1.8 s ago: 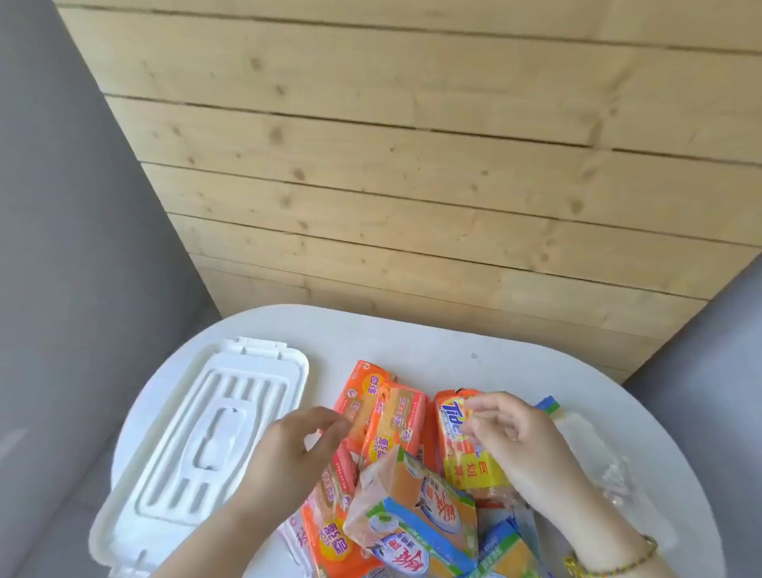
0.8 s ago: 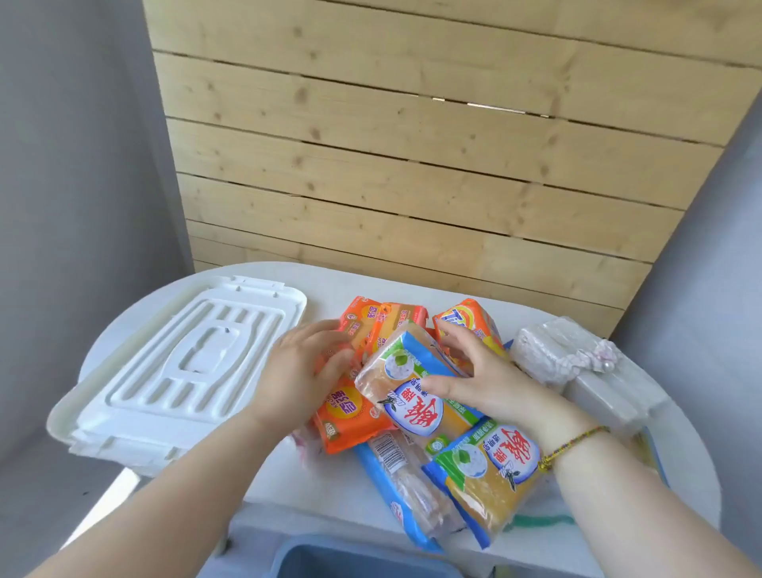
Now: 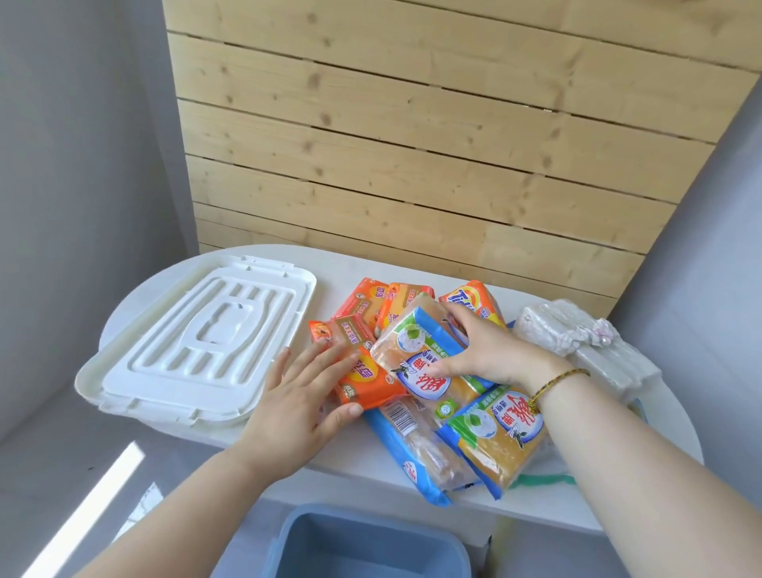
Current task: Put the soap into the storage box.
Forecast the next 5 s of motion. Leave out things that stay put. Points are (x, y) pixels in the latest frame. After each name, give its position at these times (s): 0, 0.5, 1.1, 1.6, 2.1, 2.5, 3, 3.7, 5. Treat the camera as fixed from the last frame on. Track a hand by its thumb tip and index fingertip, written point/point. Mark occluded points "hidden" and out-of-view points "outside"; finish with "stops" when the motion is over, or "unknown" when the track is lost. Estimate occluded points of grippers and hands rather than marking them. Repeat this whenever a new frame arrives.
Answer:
thick soap pack with blue and green label: (426, 360) (430, 311) outside outside outside outside outside outside outside
orange and yellow Tide soap pack: (475, 307) (475, 307) (475, 307) (475, 307) (475, 307) (475, 307) (475, 307) (475, 307) (470, 327)
left hand: (357, 411)/(360, 340) (261, 439)/(256, 386) (249, 554)/(252, 537) (276, 572)/(264, 543) (277, 572)/(273, 535) (280, 572)/(272, 537) (280, 573)/(273, 539) (336, 532)/(350, 514) (338, 431)/(316, 439)
right hand: (418, 371)/(430, 295) (410, 326)/(445, 251) outside/(319, 543) outside outside outside outside (343, 563)/outside (445, 313)/(476, 292)

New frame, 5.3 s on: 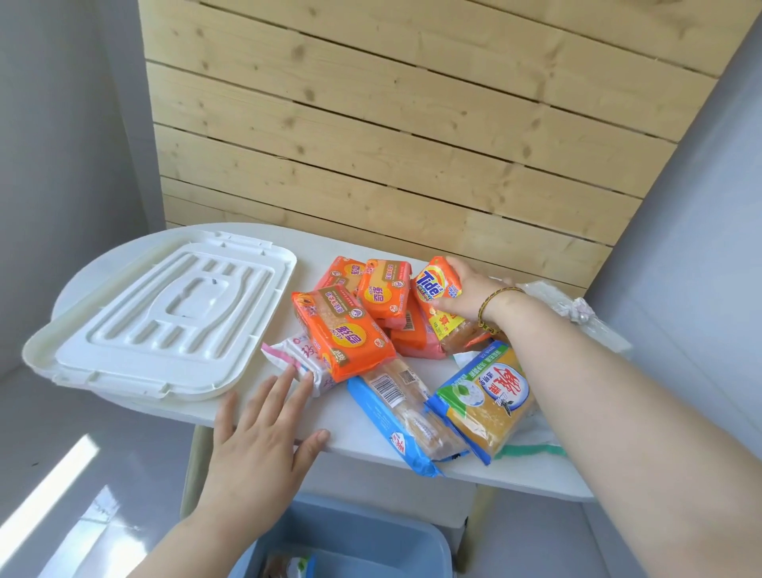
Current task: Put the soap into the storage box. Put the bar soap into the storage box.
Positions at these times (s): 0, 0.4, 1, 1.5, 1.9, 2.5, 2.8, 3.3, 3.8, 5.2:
orange and yellow Tide soap pack: (445, 304) (450, 307) (446, 351) outside outside outside stops
white soap bundle in clear wrap: (577, 317) (577, 317) (577, 317) (577, 317) (577, 317) (577, 317) (577, 317) (577, 317) (577, 317) (543, 322)
left hand: (328, 405)/(299, 422) (313, 443)/(307, 360) (276, 470)/(287, 432) outside/(257, 531) outside/(257, 540) outside/(267, 545) outside/(264, 548) outside/(267, 543) (367, 533)/(377, 516) (441, 419)/(408, 372)
right hand: (428, 301)/(445, 256) (429, 300)/(460, 281) (430, 330)/(428, 289) outside/(364, 491) outside/(398, 531) outside outside outside (398, 571)/outside (534, 328)/(566, 273)

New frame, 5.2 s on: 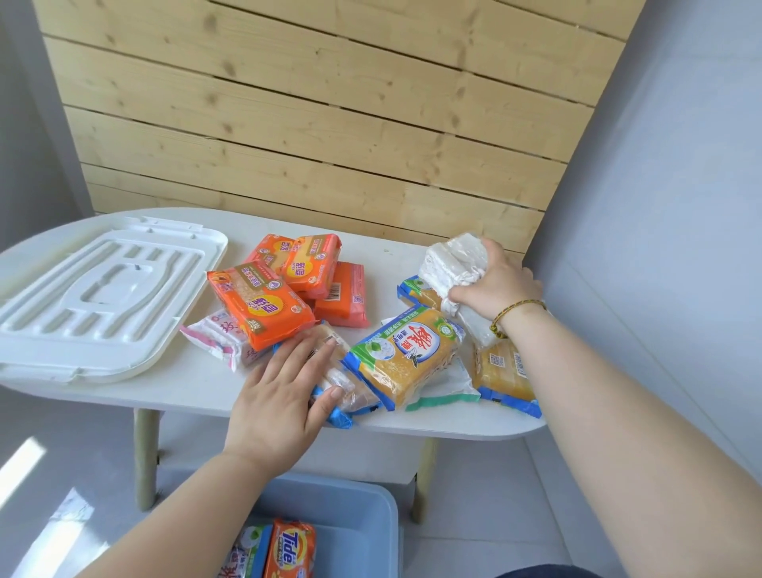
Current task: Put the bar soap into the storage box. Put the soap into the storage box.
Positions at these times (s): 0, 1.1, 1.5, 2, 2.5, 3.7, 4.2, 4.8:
orange and yellow Tide soap pack: (290, 552) (290, 552) (290, 552) (290, 552) (290, 552) (277, 575) stops
white soap bundle in clear wrap: (464, 284) outside (337, 554) (336, 551) (336, 558) (334, 572) stops
left hand: (343, 376)/(330, 339) (227, 504)/(227, 474) (222, 524)/(214, 483) (206, 549)/(205, 492) (205, 556)/(206, 498) (209, 551)/(213, 494) (214, 544)/(218, 493) (187, 423)/(197, 372)
right hand: (453, 290)/(482, 236) outside/(369, 498) (323, 542)/(363, 503) (307, 558)/(361, 517) (304, 566)/(361, 526) (260, 561)/(271, 548) (264, 514)/(278, 471) (278, 321)/(288, 285)

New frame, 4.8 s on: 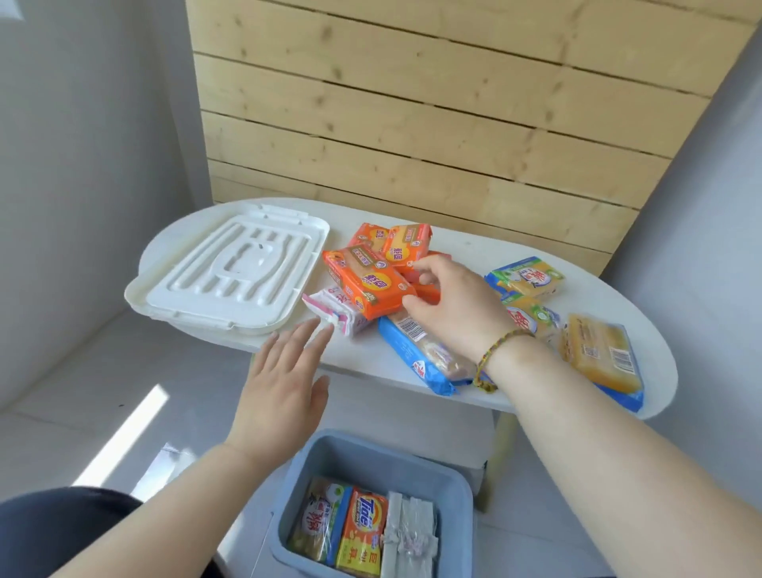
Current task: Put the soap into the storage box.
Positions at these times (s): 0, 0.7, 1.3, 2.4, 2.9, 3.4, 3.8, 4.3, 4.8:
large orange Keon soap pack: (369, 280) (347, 277) (342, 341) (364, 473) (341, 476) (349, 473) (353, 476) (347, 471) (355, 479)
left hand: (321, 371)/(324, 332) (296, 415)/(316, 355) (308, 355)/(269, 276) (300, 474)/(297, 445) (298, 475)/(296, 442) (298, 476)/(297, 442) (297, 473)/(296, 441) (296, 476)/(295, 443) (306, 419)/(316, 398)
right hand: (398, 293)/(404, 263) (339, 303)/(372, 258) (342, 375)/(339, 307) (380, 478)/(374, 453) (361, 479)/(358, 447) (362, 518)/(348, 467) (369, 521)/(354, 470) (359, 503)/(354, 455) (391, 378)/(381, 355)

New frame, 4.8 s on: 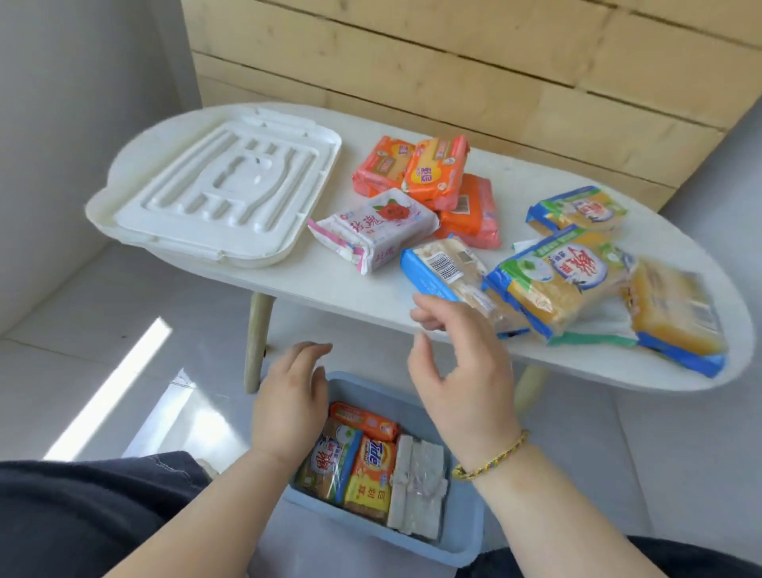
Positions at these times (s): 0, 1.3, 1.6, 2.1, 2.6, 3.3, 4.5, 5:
yellow soap in blue and green wrapper: (560, 278) (547, 270) (540, 265) (549, 249) (365, 468) (333, 458) hidden (332, 452)
left hand: (315, 366)/(326, 343) (391, 316)/(382, 303) (520, 231)/(496, 217) (560, 258)/(553, 218) (353, 490)/(362, 430) (304, 476)/(291, 415) (410, 417)/(418, 388) (538, 350)/(505, 271)
right hand: (421, 328)/(409, 298) (533, 270)/(634, 258) (530, 262)/(625, 252) (545, 279)/(588, 226) (367, 487)/(369, 442) (329, 454)/(337, 442) (437, 421)/(440, 406) (642, 277)/(716, 287)

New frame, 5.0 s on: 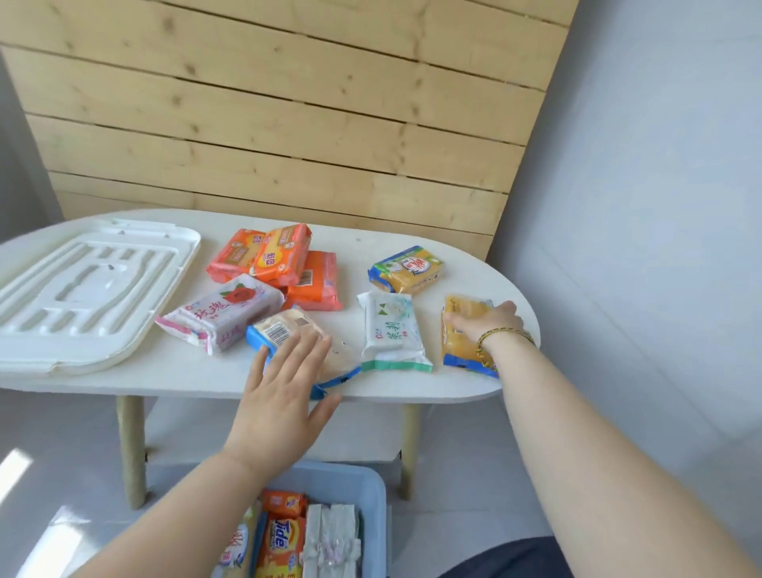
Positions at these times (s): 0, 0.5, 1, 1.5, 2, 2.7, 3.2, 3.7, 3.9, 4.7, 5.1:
amber soap with blue edge and barcode: (473, 334) (468, 330) (440, 429) (302, 526) (286, 536) (268, 564) (265, 554) (247, 565) stops
beige soap in clear and light blue wrapper: (300, 348) (300, 348) (300, 348) (300, 348) (300, 348) (300, 348) (300, 348) (300, 348) (286, 352) (291, 362) (334, 486)
left hand: (341, 389)/(326, 329) (336, 377)/(326, 346) (293, 399)/(284, 336) (202, 498)/(180, 467) (216, 542)/(182, 501) (212, 543)/(181, 501) (207, 532)/(183, 495) (206, 432)/(215, 385) (217, 415)/(210, 352) (215, 421)/(215, 363) (221, 484)/(222, 438)
right hand: (444, 312)/(500, 309) (446, 326)/(483, 304) (415, 431)/(445, 361) (275, 536)/(323, 459) (258, 548)/(314, 486) (262, 551)/(279, 508) (270, 516)/(281, 500) (298, 328)/(294, 318) (261, 351)/(290, 339) (264, 357)/(277, 349) (319, 488)/(324, 457)

